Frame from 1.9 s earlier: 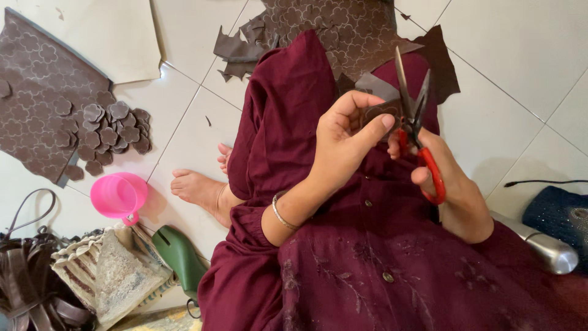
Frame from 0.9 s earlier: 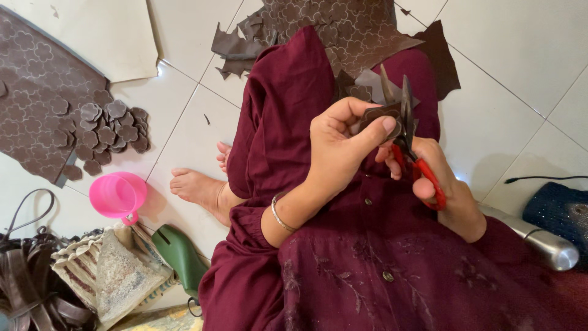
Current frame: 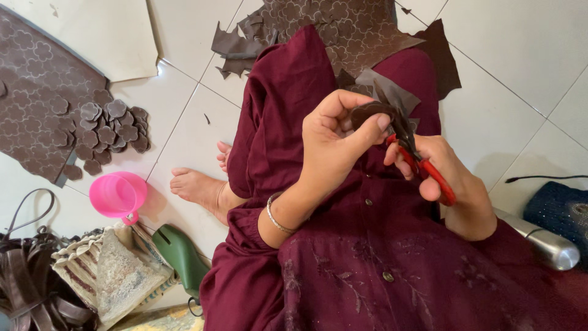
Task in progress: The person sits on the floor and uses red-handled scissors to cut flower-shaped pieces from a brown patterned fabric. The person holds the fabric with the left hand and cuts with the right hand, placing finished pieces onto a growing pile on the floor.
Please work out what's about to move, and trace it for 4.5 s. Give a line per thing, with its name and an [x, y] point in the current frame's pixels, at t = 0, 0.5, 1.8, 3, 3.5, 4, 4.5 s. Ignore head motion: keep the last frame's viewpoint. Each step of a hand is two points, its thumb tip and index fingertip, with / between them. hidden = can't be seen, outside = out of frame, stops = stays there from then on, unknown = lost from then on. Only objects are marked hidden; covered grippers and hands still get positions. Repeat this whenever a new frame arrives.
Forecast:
red-handled scissors: [407, 144] [407, 145] [411, 132] [410, 135] [426, 113] [420, 108] [422, 105]
brown flower-shaped fabric piece: [373, 115] [375, 116] [371, 105] [374, 107] [387, 113] [381, 121] [387, 111]
left hand: [381, 118]/[375, 107] [385, 123]/[375, 104] [382, 115]/[383, 103] [378, 117]/[376, 105] [388, 116]/[381, 108] [376, 101]/[379, 110] [375, 106]/[381, 100]
right hand: [436, 193]/[394, 163] [439, 191]/[399, 166] [429, 177]/[391, 144] [436, 178]/[412, 168] [394, 131]/[398, 113] [393, 127]/[397, 127] [413, 128]/[399, 111]

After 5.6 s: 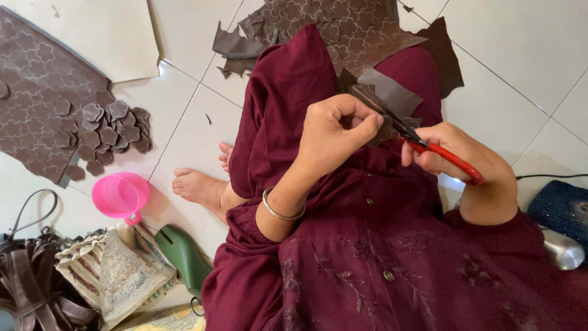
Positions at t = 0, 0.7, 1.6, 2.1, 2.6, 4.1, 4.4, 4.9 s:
red-handled scissors: [405, 133] [418, 103] [437, 90] [461, 78] [452, 90] [410, 134] stops
brown flower-shaped fabric piece: [381, 126] [390, 113] [340, 74] hidden hidden hidden hidden hidden
brown fabric piece with flower outline: [362, 91] [362, 91] [362, 91] [362, 91] [363, 84] [397, 105] [398, 105] [392, 107]
left hand: [376, 118]/[370, 122] [364, 96]/[383, 103] [323, 77]/[326, 66] [116, 83]/[81, 73] [357, 93]/[362, 79] [400, 111]/[384, 104] [399, 114]/[383, 106] [394, 112]/[382, 103]
right hand: [423, 158]/[412, 163] [393, 125]/[379, 108] [410, 112]/[401, 113] [436, 90]/[435, 93] [427, 107]/[423, 109] [417, 169]/[385, 144] [420, 170]/[384, 148] [434, 171]/[398, 158]

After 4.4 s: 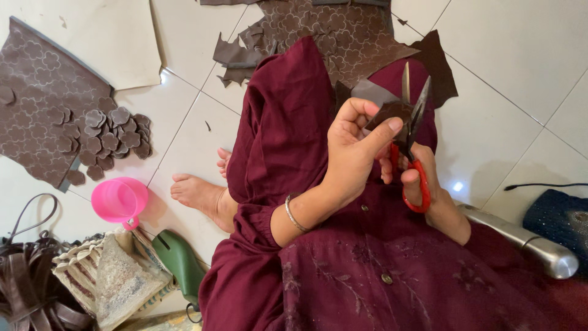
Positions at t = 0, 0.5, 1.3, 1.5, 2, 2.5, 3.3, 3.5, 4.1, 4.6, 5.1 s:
left hand: [394, 122]/[378, 115] [388, 121]/[377, 112] [390, 120]/[381, 108] [388, 121]/[380, 109] [389, 119]/[380, 108] [387, 113]/[387, 112] [388, 124]/[384, 127] [391, 123]/[386, 127] [389, 126]/[383, 131] [392, 123]/[381, 132] [391, 122]/[385, 128]
right hand: [415, 177]/[381, 156] [428, 178]/[394, 165] [439, 182]/[392, 171] [439, 181]/[395, 174] [429, 179]/[395, 174] [436, 176]/[385, 147] [439, 181]/[400, 169] [446, 179]/[404, 160] [444, 180]/[401, 171] [446, 165]/[408, 165] [428, 170]/[403, 179]

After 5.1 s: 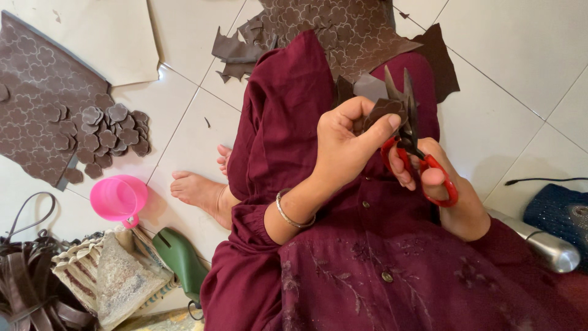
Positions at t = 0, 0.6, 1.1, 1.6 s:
red-handled scissors: [408, 141] [409, 144] [457, 121] [412, 126]
brown fabric piece with flower outline: [385, 113] [386, 117] [395, 132] [377, 107]
left hand: [393, 118]/[388, 124] [395, 123]/[384, 130] [401, 140]/[397, 129] [385, 109]/[378, 105]
right hand: [431, 166]/[405, 175] [450, 178]/[403, 166] [422, 142]/[415, 125] [421, 171]/[388, 128]

